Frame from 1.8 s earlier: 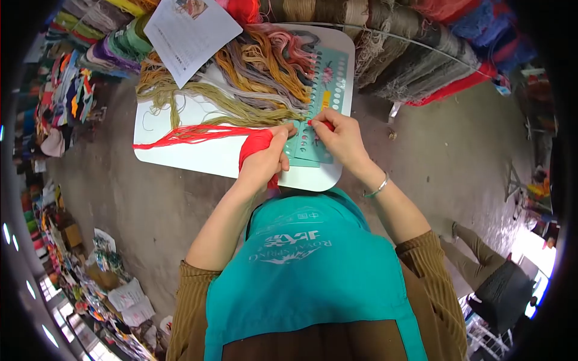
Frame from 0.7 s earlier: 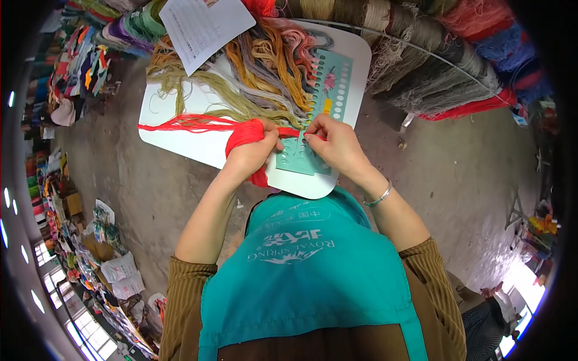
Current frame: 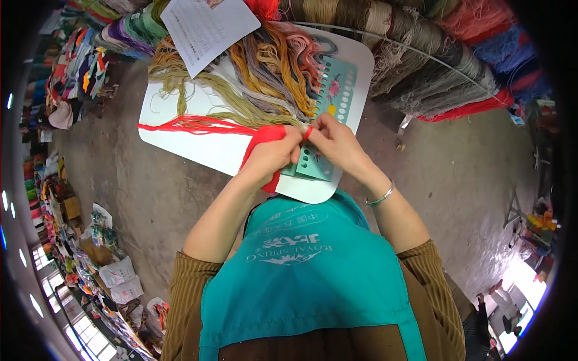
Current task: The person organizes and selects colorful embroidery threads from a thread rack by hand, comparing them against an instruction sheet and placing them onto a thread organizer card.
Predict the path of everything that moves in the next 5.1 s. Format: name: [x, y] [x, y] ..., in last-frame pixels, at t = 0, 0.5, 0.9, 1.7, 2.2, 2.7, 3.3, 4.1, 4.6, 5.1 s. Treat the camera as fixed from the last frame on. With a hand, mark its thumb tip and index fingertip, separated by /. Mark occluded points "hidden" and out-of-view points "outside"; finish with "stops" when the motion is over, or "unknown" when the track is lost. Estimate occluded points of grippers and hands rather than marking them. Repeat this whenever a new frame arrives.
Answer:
teal thread organizer card: [327, 116] [319, 117] [320, 119] [321, 119] [320, 119] [305, 109] [308, 129] stops
thick red thread skein: [265, 142] [253, 146] [168, 172] [207, 143] [137, 147] [99, 194] [97, 193] [59, 153] [66, 130] [74, 101]
long red thread strands: [201, 125] [205, 127] [218, 136] [232, 131] [213, 127] [208, 132] stops
left hand: [299, 133]/[305, 143] [277, 135]/[285, 139] [176, 157]/[182, 154] [230, 142]/[230, 138] [142, 137]/[149, 128] [87, 185]/[92, 178] [84, 173]/[96, 176] [47, 157]/[50, 146] [63, 130]/[68, 122] [71, 103]/[73, 102]
right hand: [306, 135]/[316, 135] [298, 143]/[315, 131] [303, 158]/[311, 140] [309, 149]/[312, 142] [293, 155]/[303, 142] [277, 142]/[284, 141] [102, 175]/[96, 158] [73, 141]/[73, 141] [64, 131]/[65, 124] [77, 97]/[77, 98]

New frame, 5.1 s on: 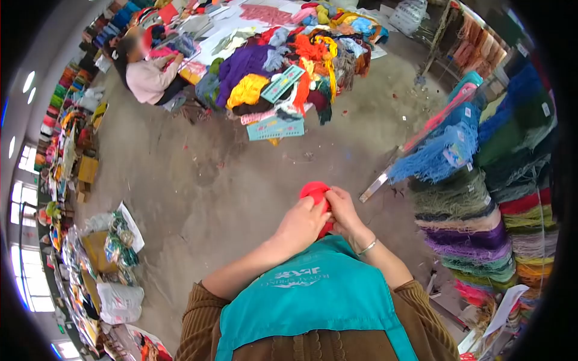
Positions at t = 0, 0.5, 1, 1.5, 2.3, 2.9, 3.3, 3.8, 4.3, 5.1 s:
thick red thread skein: [316, 200] [340, 131] [322, 65] hidden hidden hidden hidden hidden hidden hidden
left hand: [326, 215]/[320, 206] [332, 113]/[339, 111] [294, 20]/[294, 13] [330, 261]/[333, 260] [425, 358]/[424, 355] outside outside outside outside [472, 340]/[479, 334]
right hand: [326, 193]/[322, 195] [357, 167]/[354, 167] [353, 249]/[352, 253] [388, 360]/[384, 355] unknown

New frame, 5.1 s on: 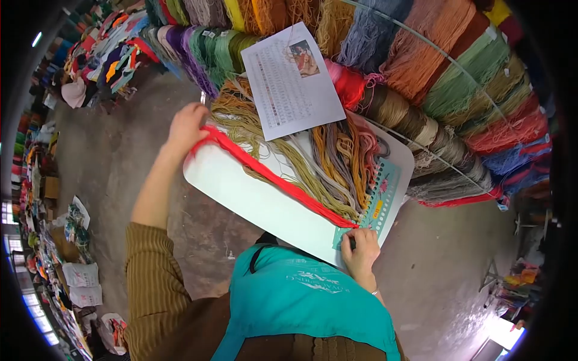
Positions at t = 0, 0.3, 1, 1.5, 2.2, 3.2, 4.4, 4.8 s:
teal thread organizer card: [375, 203] [371, 202] [358, 202] [358, 202] [358, 202] [358, 202] [366, 224] [361, 249]
printed instruction sheet: [292, 81] [292, 81] [289, 82] [289, 135] [292, 131] [297, 133] [325, 185] [371, 216]
long red thread strands: [271, 179] [221, 127] stops
left hand: [207, 130]/[206, 113] [205, 99]/[203, 91] [262, 101]/[259, 98] [256, 140]/[262, 141] [261, 137]/[266, 134] [261, 137]/[267, 135] [311, 203]/[319, 208] [344, 227]/[349, 226]
right hand: [347, 236]/[351, 237] [347, 237]/[351, 236] [320, 214]/[331, 192] [320, 212]/[332, 191] [322, 210]/[332, 190] [333, 210]/[345, 190] [380, 233]/[387, 228] [377, 232]/[386, 231]

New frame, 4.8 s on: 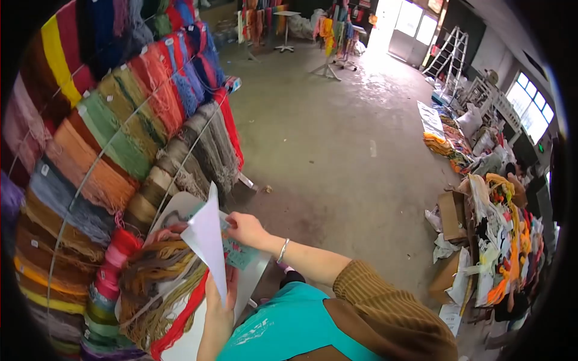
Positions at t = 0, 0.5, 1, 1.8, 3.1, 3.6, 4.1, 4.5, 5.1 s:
teal thread organizer card: [235, 248] hidden hidden [456, 143] [382, 167] [343, 193] [350, 195] [371, 181] [417, 175]
printed instruction sheet: [210, 239] [240, 241] [200, 257] [294, 190] [277, 221] [241, 285] [243, 282] [250, 274] [300, 225]
long red thread strands: [185, 316] [185, 316] [252, 278] [378, 176] [354, 199] [322, 220] [320, 229] [335, 220] [377, 205]
left hand: [218, 264]/[219, 258] [221, 271]/[224, 262] [183, 292]/[192, 275] [285, 218]/[279, 206] [278, 248]/[271, 241] [248, 306]/[240, 301] [253, 304]/[245, 301] [264, 277]/[248, 277] [325, 186]/[311, 181]
right hand: [228, 231]/[230, 221] [223, 229]/[217, 224] [199, 257]/[188, 252] [448, 154]/[439, 140] [378, 166]/[370, 166] [340, 190]/[329, 189] [348, 196]/[339, 193] [363, 192]/[357, 187] [407, 184]/[403, 178]

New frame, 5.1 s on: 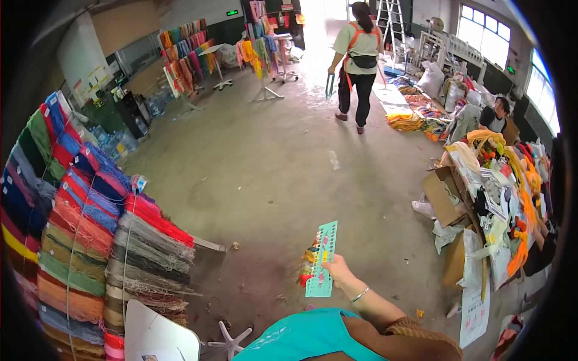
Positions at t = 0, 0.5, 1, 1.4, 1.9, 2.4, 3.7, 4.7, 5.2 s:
teal thread organizer card: [322, 259] [341, 255] [337, 253] [338, 250] [341, 249] [340, 248] [345, 244] [297, 201] [283, 160]
printed instruction sheet: [158, 356] hidden hidden hidden hidden hidden hidden [154, 235] [182, 174]
long red thread strands: [304, 280] [319, 271] [314, 271] [313, 267] [317, 266] [313, 266] [317, 262] [273, 224] [255, 174]
left hand: [187, 314]/[177, 309] [190, 305]/[181, 300] [186, 302]/[177, 299] [183, 304]/[175, 301] [179, 308]/[172, 306] [173, 312]/[167, 311] [166, 321]/[161, 321] [151, 266]/[151, 267] [166, 197]/[165, 192]
right hand: [320, 265]/[315, 257] [338, 260]/[335, 252] [336, 258]/[332, 249] [337, 255]/[333, 247] [339, 253]/[336, 244] [339, 252]/[336, 243] [343, 248]/[341, 239] [295, 202]/[293, 195] [281, 162]/[281, 157]

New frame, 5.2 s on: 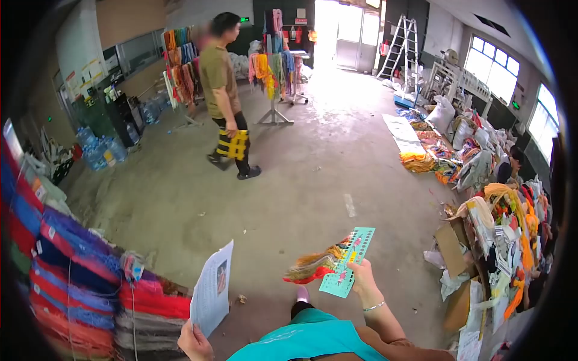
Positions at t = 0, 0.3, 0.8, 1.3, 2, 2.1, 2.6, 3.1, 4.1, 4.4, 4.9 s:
teal thread organizer card: [349, 261] [319, 216] [305, 181] [312, 174] [237, 153] [227, 155] [169, 148] [125, 163] [70, 202] [66, 209] [57, 202]
printed instruction sheet: [212, 289] [224, 236] [237, 195] [241, 171] [168, 146] [161, 147] [112, 159] [79, 197] [59, 226] [58, 222] [60, 211]
long red thread strands: [309, 276] [301, 235] [288, 194] [293, 188] [223, 165] [214, 167] [163, 167] [125, 177] [81, 208] [75, 206] [66, 194]
left hand: [196, 328]/[193, 320] [205, 266]/[203, 258] [216, 219]/[214, 213] [214, 193]/[215, 189] [148, 162]/[150, 161] [143, 165]/[144, 163] [108, 171]/[107, 173] [82, 202]/[83, 205] [63, 222]/[65, 226] [63, 213]/[65, 219] [65, 200]/[66, 206]
right hand: [347, 265]/[345, 256] [319, 219]/[316, 212] [304, 185]/[301, 180] [310, 176]/[307, 171] [235, 155]/[234, 152] [226, 157]/[226, 156] [168, 147]/[166, 147] [124, 163]/[123, 166] [70, 200]/[70, 206] [66, 207]/[66, 212] [58, 198]/[58, 203]

